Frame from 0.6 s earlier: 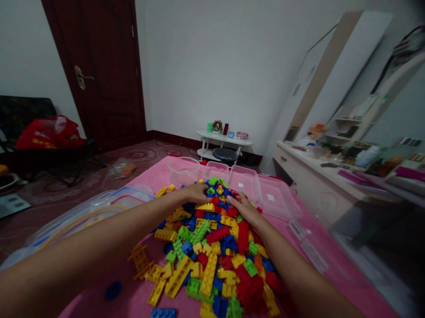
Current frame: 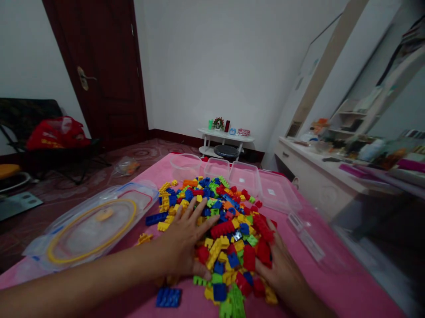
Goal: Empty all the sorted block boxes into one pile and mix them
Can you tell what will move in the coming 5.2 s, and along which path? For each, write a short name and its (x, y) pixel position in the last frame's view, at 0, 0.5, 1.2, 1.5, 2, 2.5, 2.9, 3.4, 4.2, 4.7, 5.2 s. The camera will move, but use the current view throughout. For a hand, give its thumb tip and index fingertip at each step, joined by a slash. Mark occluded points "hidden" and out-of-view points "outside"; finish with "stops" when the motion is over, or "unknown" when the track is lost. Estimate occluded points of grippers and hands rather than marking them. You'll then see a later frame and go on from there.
pile of mixed colorful blocks: (216, 230) (213, 225) (210, 219) (209, 212) (210, 209) (212, 219) (213, 218) (214, 222) (212, 224) (209, 217) (213, 221)
long orange brick: (191, 183) (191, 183) (191, 183) (191, 183) (191, 183) (191, 183) (191, 183) (191, 183) (191, 183) (197, 177) (206, 168)

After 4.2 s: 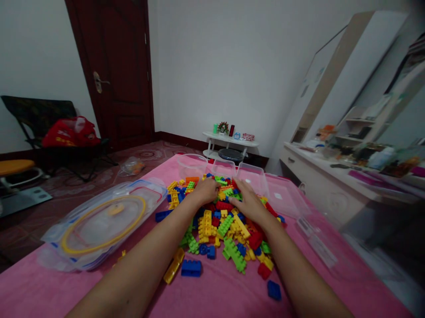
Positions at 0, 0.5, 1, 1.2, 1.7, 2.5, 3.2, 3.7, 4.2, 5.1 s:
long orange brick: (192, 179) (202, 174) (216, 167) (237, 180) (321, 197) (349, 260) (349, 260) (349, 260) hidden hidden
small orange brick: hidden hidden (233, 184) (240, 192) (274, 209) (326, 234) (326, 234) (326, 234) hidden hidden
long orange brick: hidden hidden hidden hidden hidden hidden (250, 189) (263, 182) hidden hidden
left hand: (219, 189)/(221, 188) (190, 182)/(190, 180) (213, 170)/(213, 176) (235, 183)/(232, 187) (238, 196)/(237, 192) (245, 218)/(246, 219) (250, 196)/(247, 196) (253, 198)/(251, 197) (235, 203)/(235, 202) (235, 183)/(236, 187)
right hand: (232, 196)/(233, 179) (225, 198)/(224, 192) (236, 187)/(240, 182) (247, 182)/(246, 177) (310, 200)/(312, 193) (268, 198)/(269, 198) (254, 186)/(250, 186) (261, 187)/(261, 180) (304, 206)/(309, 201) (278, 244)/(276, 235)

